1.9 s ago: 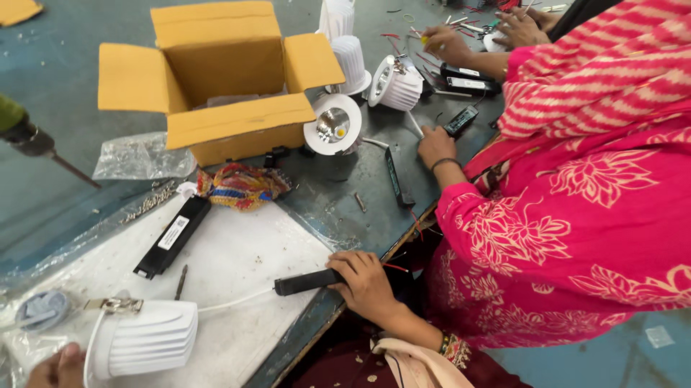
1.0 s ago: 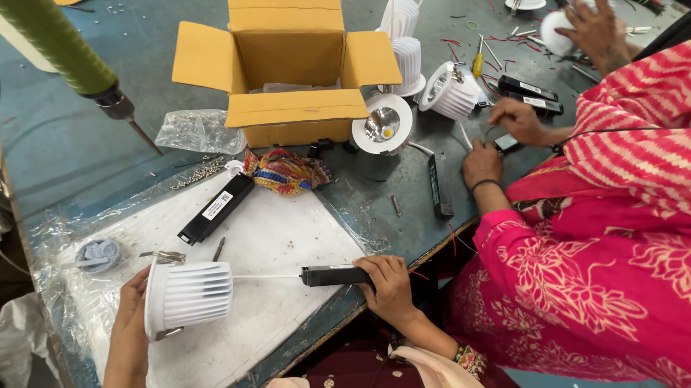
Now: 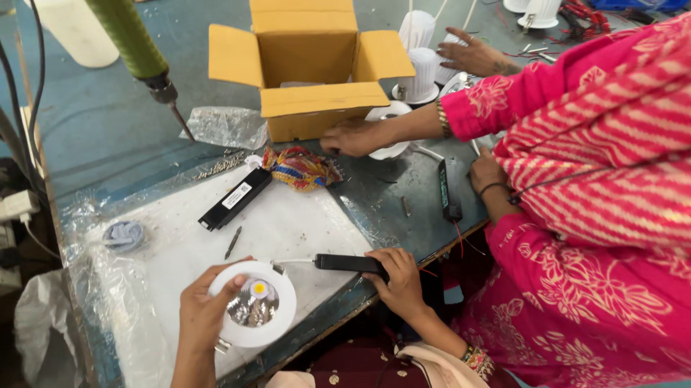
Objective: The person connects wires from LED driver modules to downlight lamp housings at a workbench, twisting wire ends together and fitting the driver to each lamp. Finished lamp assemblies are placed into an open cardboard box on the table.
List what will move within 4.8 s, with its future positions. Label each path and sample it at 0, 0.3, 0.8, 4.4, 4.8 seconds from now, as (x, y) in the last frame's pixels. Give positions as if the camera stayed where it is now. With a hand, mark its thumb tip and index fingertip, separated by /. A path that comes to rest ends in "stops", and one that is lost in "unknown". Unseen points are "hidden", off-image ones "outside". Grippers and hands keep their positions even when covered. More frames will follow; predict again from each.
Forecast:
white finned downlight lamp: (253, 303) (290, 286) (421, 162) (421, 114) (421, 114)
black LED driver module: (351, 263) (387, 251) (464, 198) (461, 176) (461, 176)
white finned downlight lamp: (451, 59) (451, 59) (451, 59) (424, 67) (356, 182)
left hand: (244, 276)/(247, 264) (282, 261)/(284, 249) (418, 134)/(413, 129) (313, 278)/(313, 281) (308, 270)/(310, 273)
right hand: (364, 274)/(368, 254) (397, 266)/(404, 247) (458, 208)/(466, 194) outside (403, 98)/(400, 97)

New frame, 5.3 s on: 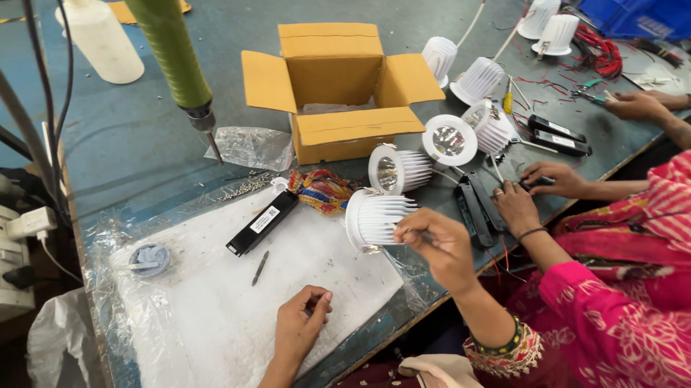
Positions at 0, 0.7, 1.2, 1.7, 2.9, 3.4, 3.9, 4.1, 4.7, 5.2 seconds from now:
white finned downlight lamp: (380, 220) (422, 290) (424, 291) (431, 224) (425, 229) stops
black LED driver module: (262, 222) (262, 222) (262, 222) (262, 222) (262, 222) (262, 222) (262, 222) (262, 222) (264, 216) (248, 278)
left hand: (330, 296)/(329, 298) (406, 249)/(411, 227) (427, 311)/(411, 250) (395, 257)/(382, 215) (338, 259)/(338, 256) (364, 275)/(366, 262) (343, 275)/(342, 277) (335, 271)/(336, 273) (284, 219)/(266, 194) (245, 288)/(210, 267)
right hand: (405, 234)/(402, 233) (412, 264)/(407, 261) (418, 240)/(414, 236) (405, 244)/(401, 240) (374, 262)/(373, 263) (372, 274)/(371, 275) (354, 283)/(358, 279) (351, 279)/(354, 277) (359, 275)/(364, 271) (360, 275)/(365, 271)

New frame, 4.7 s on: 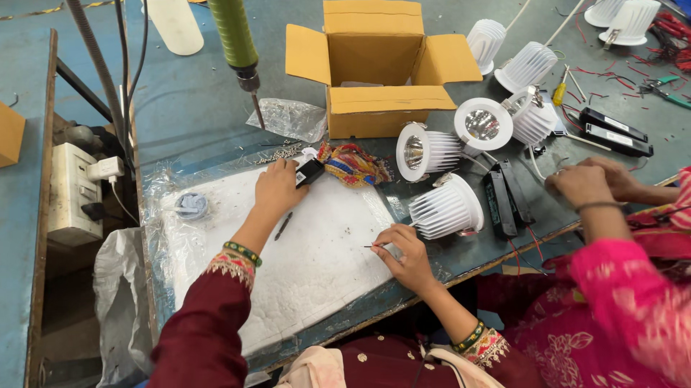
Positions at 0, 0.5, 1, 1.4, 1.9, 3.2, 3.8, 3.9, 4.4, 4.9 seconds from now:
black LED driver module: (292, 183) (270, 234) (267, 260) (272, 261) (301, 276) stops
grey metal screwdriver bit: (283, 225) (283, 225) (283, 225) (283, 225) (283, 225) (283, 225) (300, 226) (299, 227) (288, 225) (308, 241)
left hand: (311, 190)/(297, 166) (268, 246)/(240, 222) (178, 296)/(159, 250) (275, 279)/(272, 251) (311, 281)/(312, 250) (327, 183)/(329, 173) (310, 239)/(301, 232) (308, 239)/(302, 230) (289, 234)/(300, 232) (319, 288)/(317, 258)
right hand: (374, 249)/(379, 246) (376, 250)/(381, 247) (377, 252)/(382, 248) (376, 255)/(382, 251) (364, 262)/(369, 261) (362, 270)/(365, 265) (373, 259)/(378, 258) (374, 258)/(379, 257) (372, 259)/(378, 258) (366, 249)/(371, 249)

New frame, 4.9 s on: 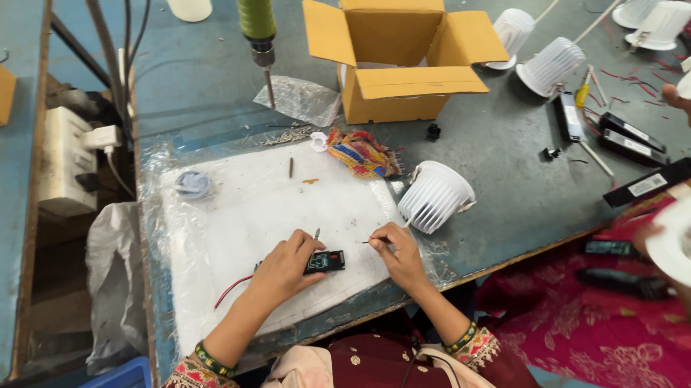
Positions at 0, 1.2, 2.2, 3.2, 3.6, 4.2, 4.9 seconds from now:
black LED driver module: (303, 264) (328, 249) stops
grey metal screwdriver bit: (316, 234) (340, 223) (365, 228) hidden hidden hidden hidden
left hand: (320, 278)/(320, 248) (352, 232)/(355, 224) (359, 240)/(359, 230) stops

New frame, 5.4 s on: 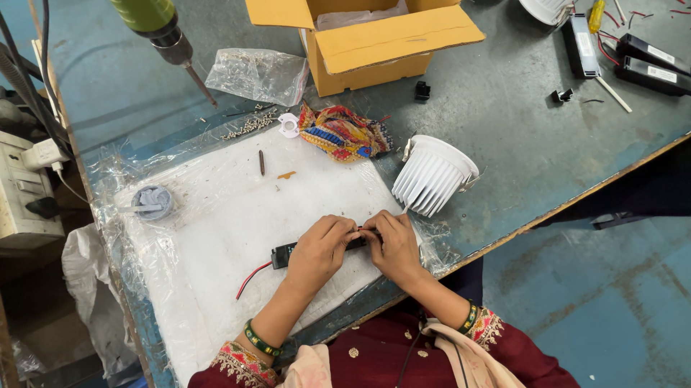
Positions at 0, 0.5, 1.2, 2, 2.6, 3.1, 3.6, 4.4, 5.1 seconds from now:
left hand: (355, 235)/(352, 225) (355, 235)/(351, 226) (341, 221)/(336, 214) (350, 229)/(345, 222) (353, 230)/(350, 225) (354, 231)/(351, 225) (355, 231)/(351, 225) (356, 232)/(355, 227) (352, 225)/(348, 218)
right hand: (367, 231)/(368, 229) (364, 232)/(365, 231) (360, 227)/(363, 221) (364, 232)/(363, 224) (365, 235)/(364, 228) (365, 234)/(363, 227) (365, 232)/(362, 225) (365, 231)/(360, 204) (365, 234)/(367, 225)

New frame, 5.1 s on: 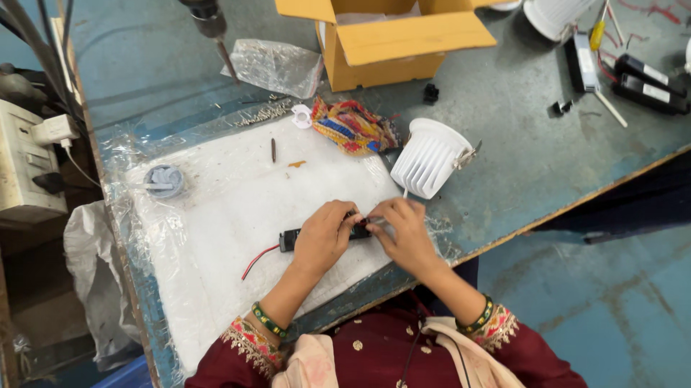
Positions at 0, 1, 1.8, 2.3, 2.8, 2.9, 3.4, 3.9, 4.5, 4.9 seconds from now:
grey metal screwdriver bit: (350, 214) (331, 193) (363, 179) (384, 170) (304, 201) stops
small black driver end cap: (431, 94) (431, 94) hidden hidden (383, 225) (390, 223) (382, 236) (366, 227) stops
left hand: (358, 217)/(354, 209) (329, 190)/(326, 188) (437, 103)/(449, 83) (397, 159)/(397, 151) (376, 213)/(375, 213) (372, 210)/(371, 209) (353, 249)/(351, 220) (356, 247)/(350, 221) (357, 250)/(349, 222) (352, 246)/(345, 219)
right hand: (369, 227)/(371, 218) (380, 225)/(387, 211) (383, 216)/(385, 214) (386, 210)/(390, 200) (382, 236)/(384, 210) (383, 237)/(388, 210) (381, 251)/(385, 222) (371, 240)/(371, 214) (374, 238)/(375, 226) (370, 242)/(369, 216)

